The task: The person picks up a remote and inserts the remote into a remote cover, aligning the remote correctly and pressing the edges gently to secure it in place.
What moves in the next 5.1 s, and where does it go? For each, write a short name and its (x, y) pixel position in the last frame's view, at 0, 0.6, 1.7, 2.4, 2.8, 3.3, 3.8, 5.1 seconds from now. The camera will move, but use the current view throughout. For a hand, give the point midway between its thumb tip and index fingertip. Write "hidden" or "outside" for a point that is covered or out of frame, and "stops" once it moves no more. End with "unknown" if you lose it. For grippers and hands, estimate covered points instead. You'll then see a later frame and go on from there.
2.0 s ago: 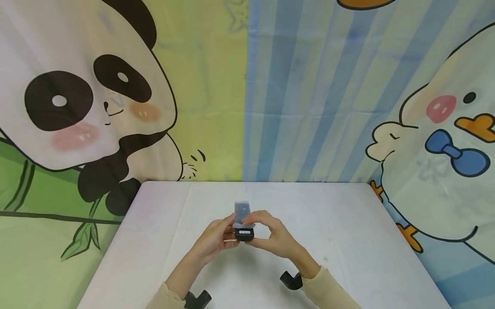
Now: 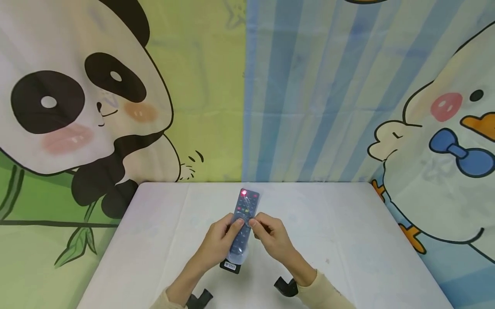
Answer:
black remote control: (240, 230) (244, 237) (254, 242) (255, 255) (254, 255) (252, 261) (242, 253) (237, 234)
translucent remote cover: (242, 224) (245, 231) (253, 236) (254, 248) (253, 248) (251, 254) (241, 248) (236, 229)
left hand: (242, 226) (247, 230) (240, 242) (236, 236) (236, 235) (240, 239) (234, 229) (236, 211)
right hand: (251, 230) (245, 225) (247, 223) (247, 234) (248, 238) (248, 245) (247, 240) (244, 228)

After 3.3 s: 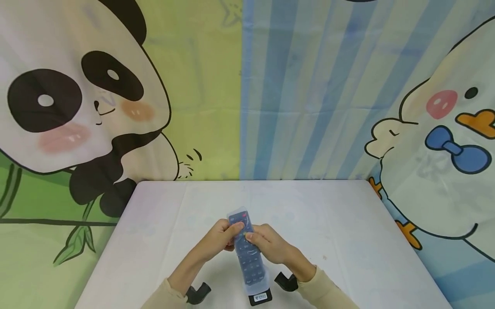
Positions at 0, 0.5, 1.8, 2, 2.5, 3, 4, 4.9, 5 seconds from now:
black remote control: (250, 257) (239, 250) (235, 232) (238, 225) (237, 222) (240, 227) (247, 229) (243, 236) (242, 237)
translucent remote cover: (248, 251) (239, 245) (234, 227) (238, 221) (238, 217) (241, 223) (247, 223) (242, 231) (241, 233)
left hand: (238, 236) (232, 227) (234, 209) (239, 222) (239, 225) (242, 230) (236, 240) (229, 220) (232, 213)
right hand: (246, 242) (245, 237) (242, 225) (247, 220) (246, 220) (245, 228) (243, 211) (234, 217) (232, 219)

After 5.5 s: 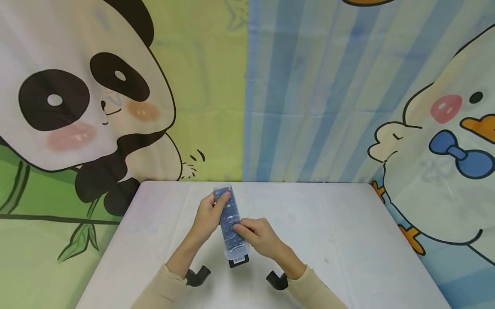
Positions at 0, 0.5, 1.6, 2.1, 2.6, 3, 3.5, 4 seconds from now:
black remote control: (231, 227) (230, 222) (251, 221) (250, 224) (249, 220) (249, 216) (241, 215) (242, 214)
translucent remote cover: (230, 222) (229, 220) (251, 218) (249, 221) (249, 217) (249, 214) (241, 213) (242, 213)
left hand: (228, 197) (224, 193) (240, 222) (240, 230) (243, 225) (248, 224) (239, 218) (239, 217)
right hand: (237, 234) (243, 237) (246, 207) (245, 209) (245, 207) (247, 203) (247, 209) (248, 217)

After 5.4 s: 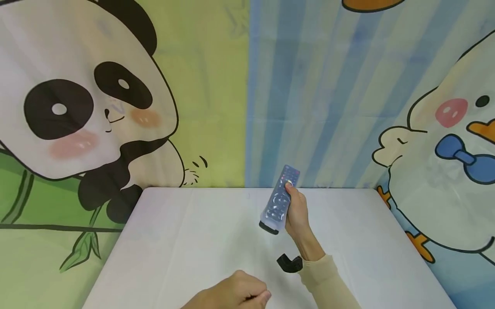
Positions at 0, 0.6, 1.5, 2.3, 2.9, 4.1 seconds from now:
black remote control: hidden (268, 211) (258, 219) (239, 213) (238, 215) (249, 220)
translucent remote cover: hidden (268, 209) (258, 222) (239, 214) (238, 215) (250, 225)

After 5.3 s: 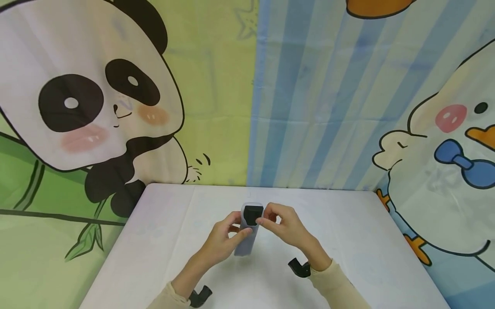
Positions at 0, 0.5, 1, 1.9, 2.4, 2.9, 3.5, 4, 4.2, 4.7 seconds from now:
black remote control: (248, 228) (250, 238) (243, 237) (243, 223) (247, 222) (254, 234) (255, 246) (251, 247) (250, 244) (249, 240)
translucent remote cover: (247, 232) (249, 242) (242, 239) (241, 225) (247, 224) (254, 236) (255, 248) (251, 249) (250, 246) (249, 242)
left hand: (249, 225) (249, 234) (244, 234) (243, 223) (246, 220) (243, 224) (242, 235) (234, 231) (235, 224) (234, 216)
right hand: (262, 224) (263, 236) (267, 235) (266, 218) (256, 214) (254, 215) (255, 226) (253, 224) (253, 225) (250, 222)

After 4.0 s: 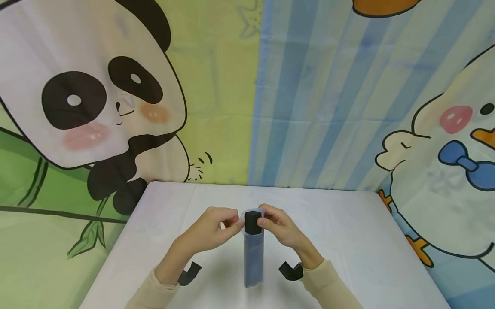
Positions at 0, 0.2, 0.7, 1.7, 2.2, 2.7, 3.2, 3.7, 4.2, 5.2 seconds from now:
black remote control: (254, 247) (252, 244) (251, 240) (248, 229) (249, 236) (252, 238) (253, 237) (257, 230) (257, 227) (257, 226)
translucent remote cover: (254, 249) (252, 246) (251, 241) (248, 230) (249, 237) (252, 239) (253, 238) (257, 232) (257, 227) (257, 226)
left hand: (236, 230) (237, 224) (237, 215) (247, 227) (250, 232) (249, 232) (250, 233) (245, 232) (250, 229) (250, 231)
right hand: (255, 224) (256, 225) (252, 222) (254, 211) (254, 217) (252, 220) (257, 219) (262, 216) (259, 231) (268, 231)

